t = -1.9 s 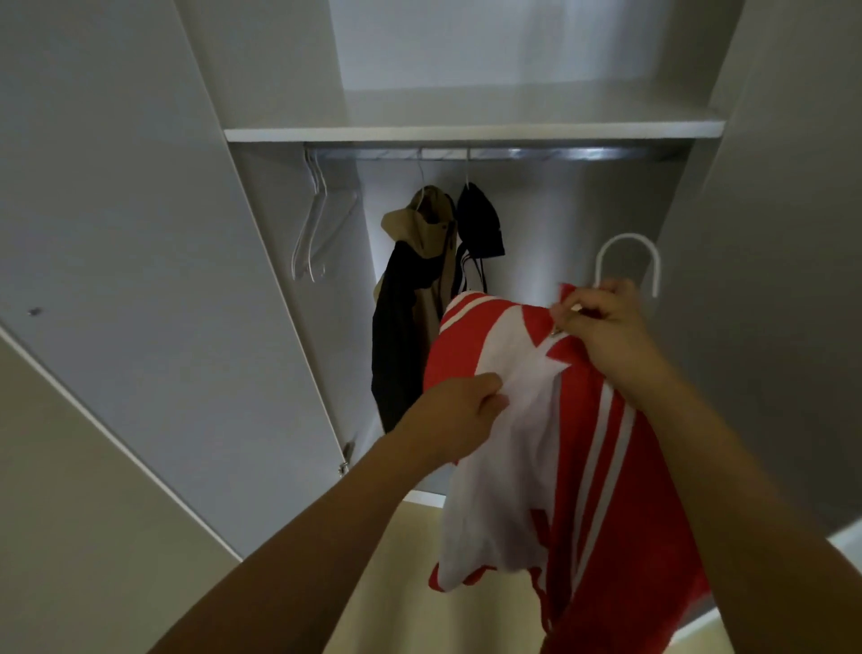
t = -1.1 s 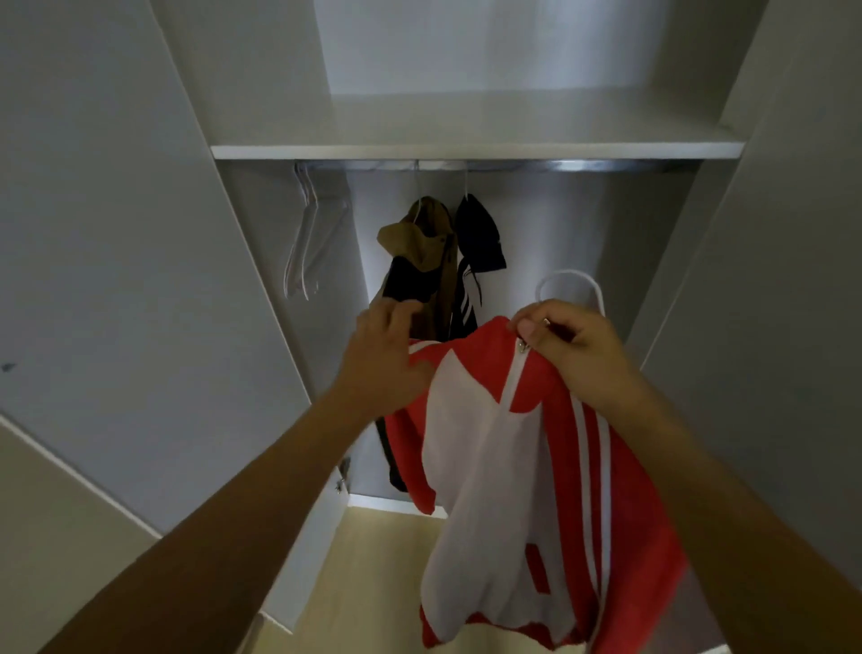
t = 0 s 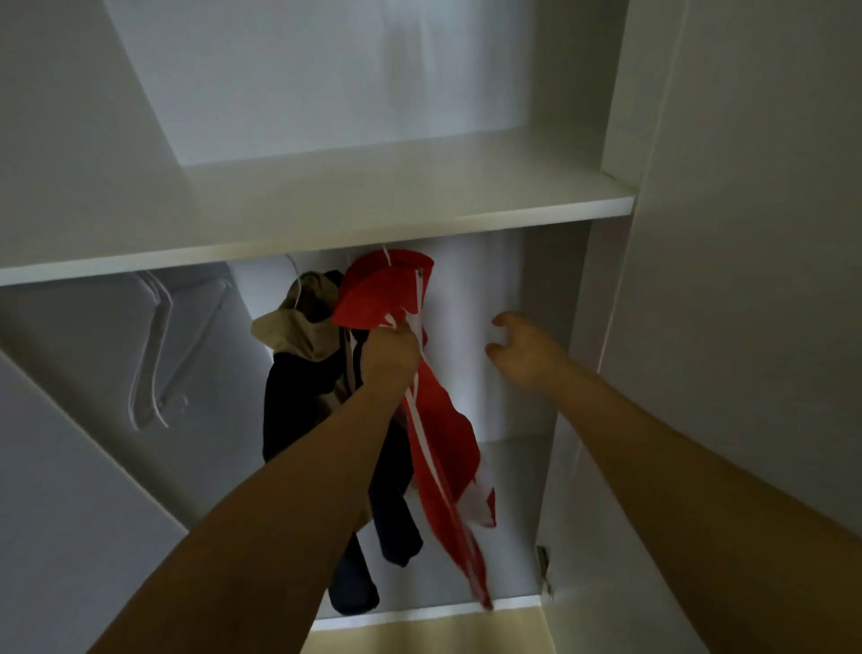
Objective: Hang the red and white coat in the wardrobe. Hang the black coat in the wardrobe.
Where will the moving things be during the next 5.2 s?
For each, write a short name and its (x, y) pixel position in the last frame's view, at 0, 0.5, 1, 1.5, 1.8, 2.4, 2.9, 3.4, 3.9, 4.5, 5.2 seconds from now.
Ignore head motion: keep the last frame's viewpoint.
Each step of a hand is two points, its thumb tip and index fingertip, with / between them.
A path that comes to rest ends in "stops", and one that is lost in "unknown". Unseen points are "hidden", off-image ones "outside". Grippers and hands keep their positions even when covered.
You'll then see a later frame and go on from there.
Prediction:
red and white coat: (431, 411) (430, 445) (428, 433) (426, 422) (416, 390) stops
white plastic hanger: (391, 297) (399, 334) (390, 288) (400, 291) (399, 285) (397, 272) stops
left hand: (429, 399)/(419, 370) (425, 391)/(420, 390) (389, 323)/(390, 334) (404, 341)/(401, 348) (440, 397)/(438, 354) (633, 615)/(650, 581) unknown
right hand: (489, 343)/(496, 314) (488, 354)/(501, 329) (400, 271)/(410, 291) (401, 299)/(401, 306) (480, 351)/(500, 335) outside unknown

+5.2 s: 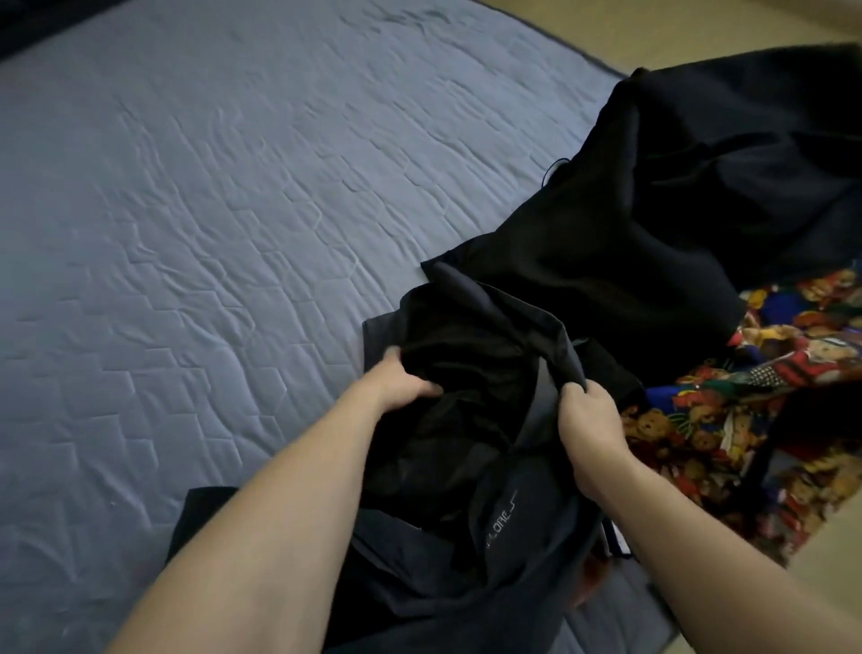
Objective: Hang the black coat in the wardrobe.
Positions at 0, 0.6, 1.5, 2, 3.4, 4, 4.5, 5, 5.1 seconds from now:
black coat: (465, 485) outside hidden hidden hidden hidden hidden hidden hidden

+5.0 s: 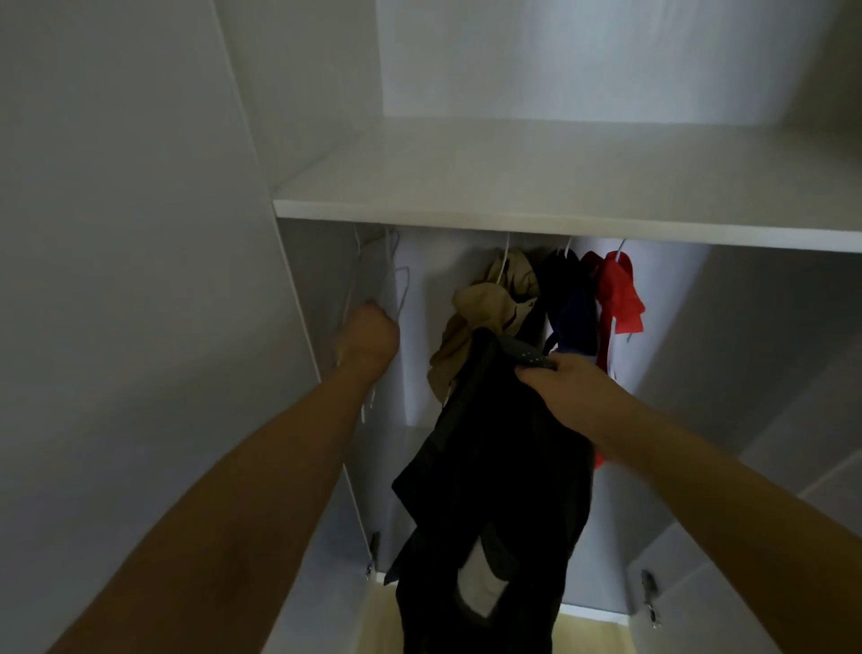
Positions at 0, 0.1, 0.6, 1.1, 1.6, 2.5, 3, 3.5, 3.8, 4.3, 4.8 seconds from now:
black coat: (496, 492) (516, 526) outside outside outside outside outside outside outside outside outside
white plastic hanger: (380, 317) (384, 355) hidden hidden outside hidden hidden hidden hidden hidden outside
left hand: (374, 319)/(375, 323) (373, 356)/(377, 362) outside outside outside outside outside outside/(846, 623) outside outside/(651, 645) outside
right hand: (515, 375)/(519, 391) (531, 380)/(535, 403) (628, 459)/(623, 463) (824, 567)/(795, 618) outside outside outside unknown

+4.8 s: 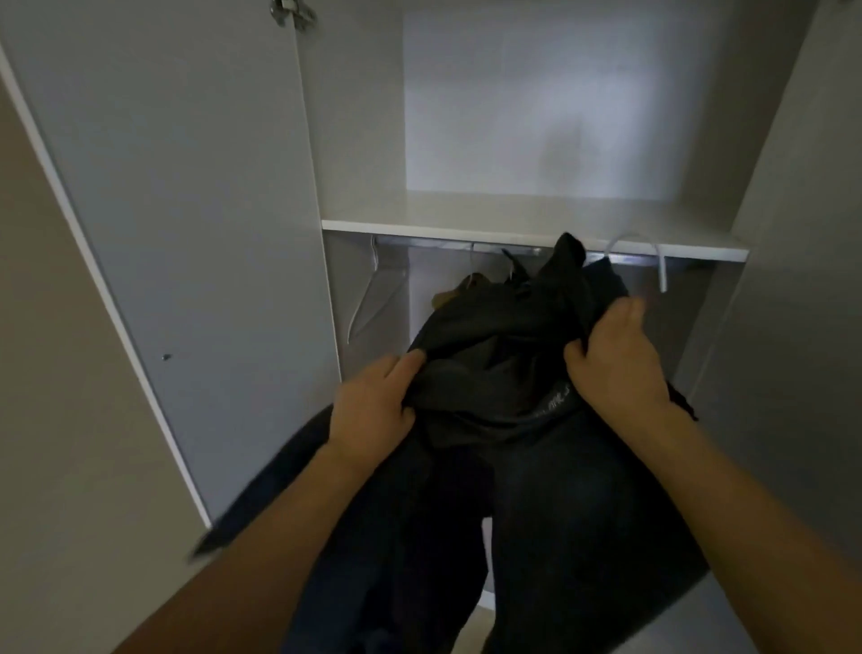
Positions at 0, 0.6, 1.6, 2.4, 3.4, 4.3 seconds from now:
black coat: (498, 452) (501, 482) (507, 514) (512, 513) (529, 506) (525, 516)
white plastic hanger: (593, 330) (587, 381) (563, 383) (568, 385) (639, 413) (592, 415)
left hand: (404, 401)/(419, 354) (449, 357)/(451, 347) (494, 355)/(492, 342) (510, 346)/(509, 338) (389, 422)/(402, 413) (466, 401)/(476, 392)
right hand: (572, 336)/(598, 317) (579, 374)/(618, 374) (508, 409)/(516, 395) (498, 435)/(517, 393) (594, 430)/(583, 390) (558, 414)/(550, 426)

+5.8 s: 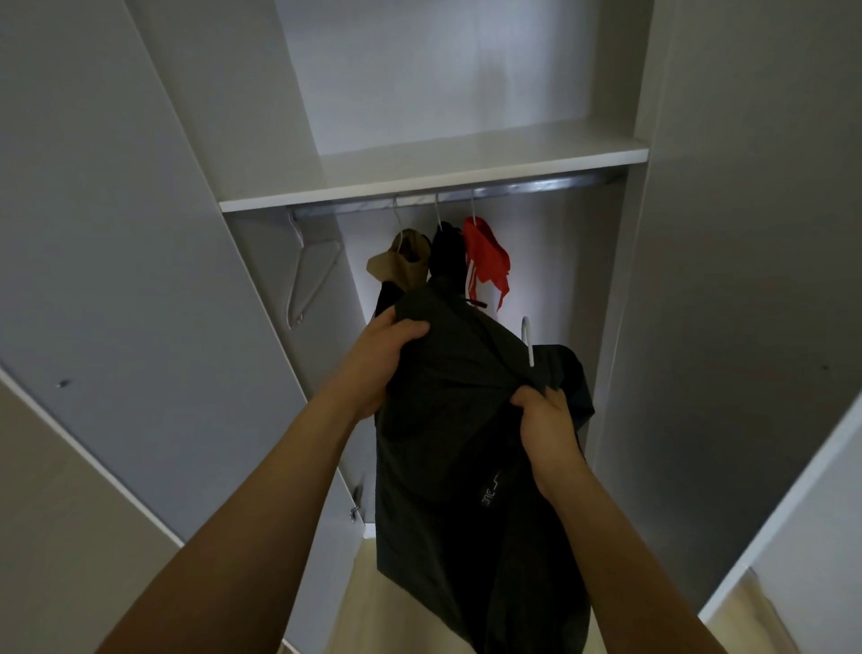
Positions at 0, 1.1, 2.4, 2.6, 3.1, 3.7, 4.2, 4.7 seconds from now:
black coat: (478, 472) (488, 503) (496, 516) (499, 518) (519, 541) (527, 571) (528, 566) (525, 563)
white plastic hanger: (523, 384) (524, 408) (513, 398) (515, 394) (532, 399) (525, 414) stops
left hand: (433, 323)/(436, 311) (432, 321)/(424, 343) (474, 397)/(460, 368) (475, 388)/(472, 383) (464, 383)/(473, 373) (486, 409)/(496, 402) (484, 415)/(494, 409) (485, 416)/(495, 409)
right hand: (510, 396)/(510, 379) (518, 419)/(514, 422) (488, 397)/(485, 370) (489, 396)/(483, 398) (516, 396)/(505, 412) (509, 424)/(502, 441) stops

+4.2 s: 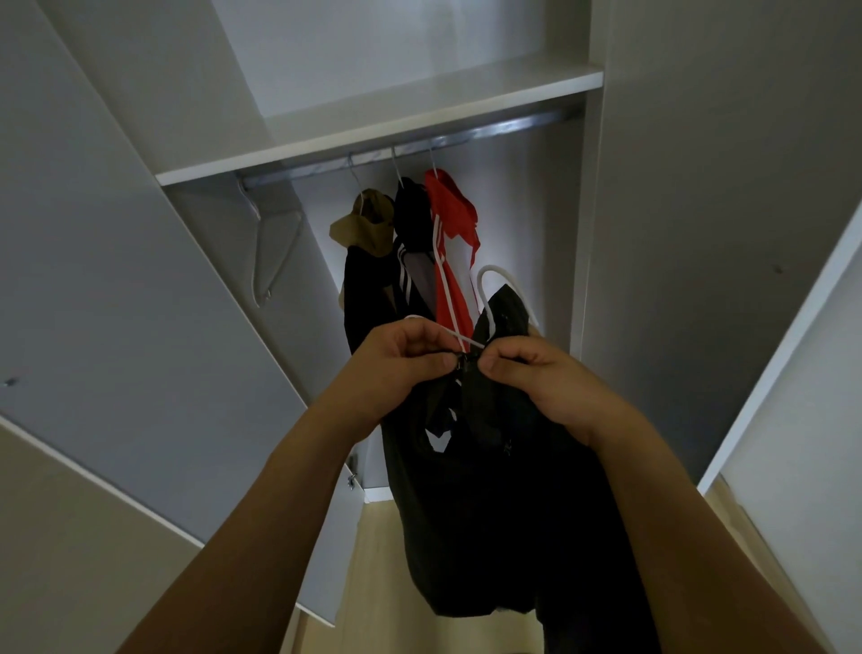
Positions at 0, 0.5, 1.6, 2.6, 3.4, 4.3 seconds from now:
black coat: (505, 492) (502, 490) (509, 488) (517, 473) (527, 437) (551, 431)
white plastic hanger: (488, 353) (487, 355) (482, 352) (484, 343) (519, 274) (507, 297)
left hand: (451, 357)/(460, 349) (452, 358)/(461, 350) (449, 371)/(461, 363) (464, 354)/(458, 350) (498, 449)/(488, 461) (447, 398)/(429, 397)
right hand: (478, 362)/(471, 379) (480, 364)/(471, 380) (471, 358)/(469, 379) (471, 350)/(463, 359) (486, 276)/(478, 281) (509, 273)/(536, 302)

